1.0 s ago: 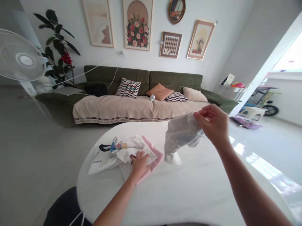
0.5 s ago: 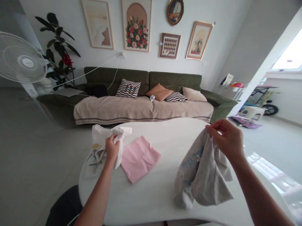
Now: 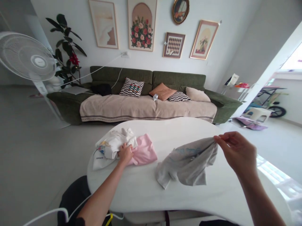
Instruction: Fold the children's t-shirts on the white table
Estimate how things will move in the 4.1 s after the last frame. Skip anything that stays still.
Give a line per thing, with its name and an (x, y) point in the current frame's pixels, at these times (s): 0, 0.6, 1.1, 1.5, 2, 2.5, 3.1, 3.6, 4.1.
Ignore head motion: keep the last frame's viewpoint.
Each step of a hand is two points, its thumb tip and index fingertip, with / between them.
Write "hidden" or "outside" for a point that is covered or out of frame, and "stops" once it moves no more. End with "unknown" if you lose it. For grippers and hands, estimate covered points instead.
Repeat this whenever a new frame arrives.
light grey t-shirt with blue lettering: (189, 163) (194, 175) (196, 147) (181, 168) (171, 178) (176, 177) (171, 179) (168, 187) (180, 136)
white top with rainbow print: (124, 139) (130, 143) (134, 147) stops
pink t-shirt: (143, 151) (137, 152) (131, 159) stops
left hand: (132, 153)/(132, 150) (127, 156)/(132, 156) (175, 171)/(171, 149) (147, 160)/(148, 156) (141, 152)/(141, 156) (165, 167)/(166, 163) (140, 191)/(147, 177) (140, 196)/(141, 190) (154, 114)/(155, 115)
right hand: (214, 137)/(222, 138) (211, 150)/(218, 151) (221, 102)/(231, 104) (212, 157)/(213, 158) (208, 171)/(206, 170) (196, 176)/(195, 168) (215, 207)/(213, 206) unknown

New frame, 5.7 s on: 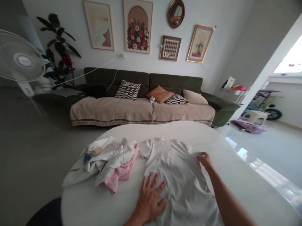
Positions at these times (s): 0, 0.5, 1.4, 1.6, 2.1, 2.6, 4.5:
light grey t-shirt with blue lettering: (176, 177) (174, 168) (174, 173) (173, 175) (171, 178) (176, 182) (173, 187)
left hand: (167, 202)/(166, 183) (166, 202)/(166, 182) (165, 190)/(164, 175) (163, 193)/(162, 175) (160, 177)/(159, 165) (147, 163)/(146, 155) (142, 150)/(140, 149)
right hand: (198, 155)/(201, 154) (166, 183)/(169, 171) (163, 178)/(167, 167) (167, 181)/(171, 169) (200, 203)/(203, 190) (138, 219)/(145, 194) outside/(148, 224)

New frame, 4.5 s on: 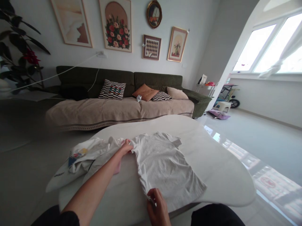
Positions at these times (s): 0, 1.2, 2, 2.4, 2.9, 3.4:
light grey t-shirt with blue lettering: (165, 168) (167, 168) (164, 168) (162, 161) (161, 155) (162, 156)
left hand: (135, 145)/(134, 144) (148, 134)/(146, 132) (142, 175)/(142, 164) (146, 178)/(149, 165) stops
right hand: (150, 202)/(148, 199) (160, 194)/(160, 196) (158, 147)/(159, 151) (153, 143)/(153, 138) (138, 135)/(139, 135) (138, 143)/(138, 138)

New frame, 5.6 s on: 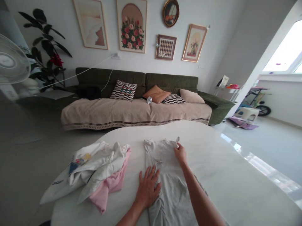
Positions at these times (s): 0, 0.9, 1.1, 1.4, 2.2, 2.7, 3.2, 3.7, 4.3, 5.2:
light grey t-shirt with blue lettering: (169, 179) (169, 187) (174, 194) (173, 200) (169, 199) (167, 192) (164, 189) (168, 187) (164, 185) (167, 198)
left hand: (160, 184)/(160, 170) (160, 185)/(160, 170) (159, 185)/(160, 171) (159, 185)/(160, 172) (158, 183)/(156, 168) (155, 193)/(157, 180) (156, 194)/(157, 180) (156, 195)/(158, 180) stops
right hand: (175, 147)/(175, 144) (170, 158)/(169, 154) (201, 190)/(202, 183) (210, 224)/(201, 215) (189, 203)/(181, 189) (180, 210)/(177, 196) (160, 157)/(160, 158) (152, 158)/(153, 155) (166, 153)/(171, 149) (186, 222)/(180, 201)

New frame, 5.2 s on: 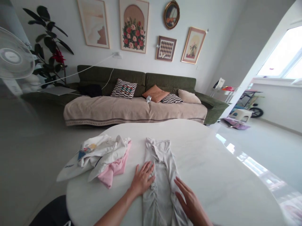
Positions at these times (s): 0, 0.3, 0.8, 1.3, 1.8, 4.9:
light grey t-shirt with blue lettering: (162, 179) (163, 186) (162, 188) (161, 196) (161, 178) (158, 177)
left hand: (154, 177)/(155, 166) (159, 199)/(161, 181) outside/(162, 217) unknown
right hand: (176, 195)/(173, 181) outside/(179, 208) outside/(174, 210) outside (169, 158)/(168, 160) (172, 183)/(172, 177)

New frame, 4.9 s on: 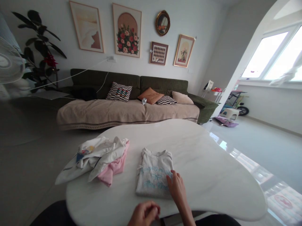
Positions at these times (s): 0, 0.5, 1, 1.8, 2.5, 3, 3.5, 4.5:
light grey t-shirt with blue lettering: (156, 173) (159, 172) (159, 177) (158, 173) (173, 159) (192, 137) (195, 136) (195, 136)
white top with rainbow print: (109, 156) (109, 156) (109, 156) (109, 156) (109, 156) (109, 156) (109, 156) (163, 149)
left hand: (157, 204)/(159, 205) (143, 176)/(143, 182) (144, 163)/(143, 164) (143, 167)/(143, 161) unknown
right hand: (169, 177)/(169, 172) (174, 176)/(172, 179) (171, 163)/(172, 164) (158, 173)/(160, 163) (152, 180)/(155, 168) (186, 148)/(187, 144) (180, 140)/(184, 138) (175, 123)/(172, 122)

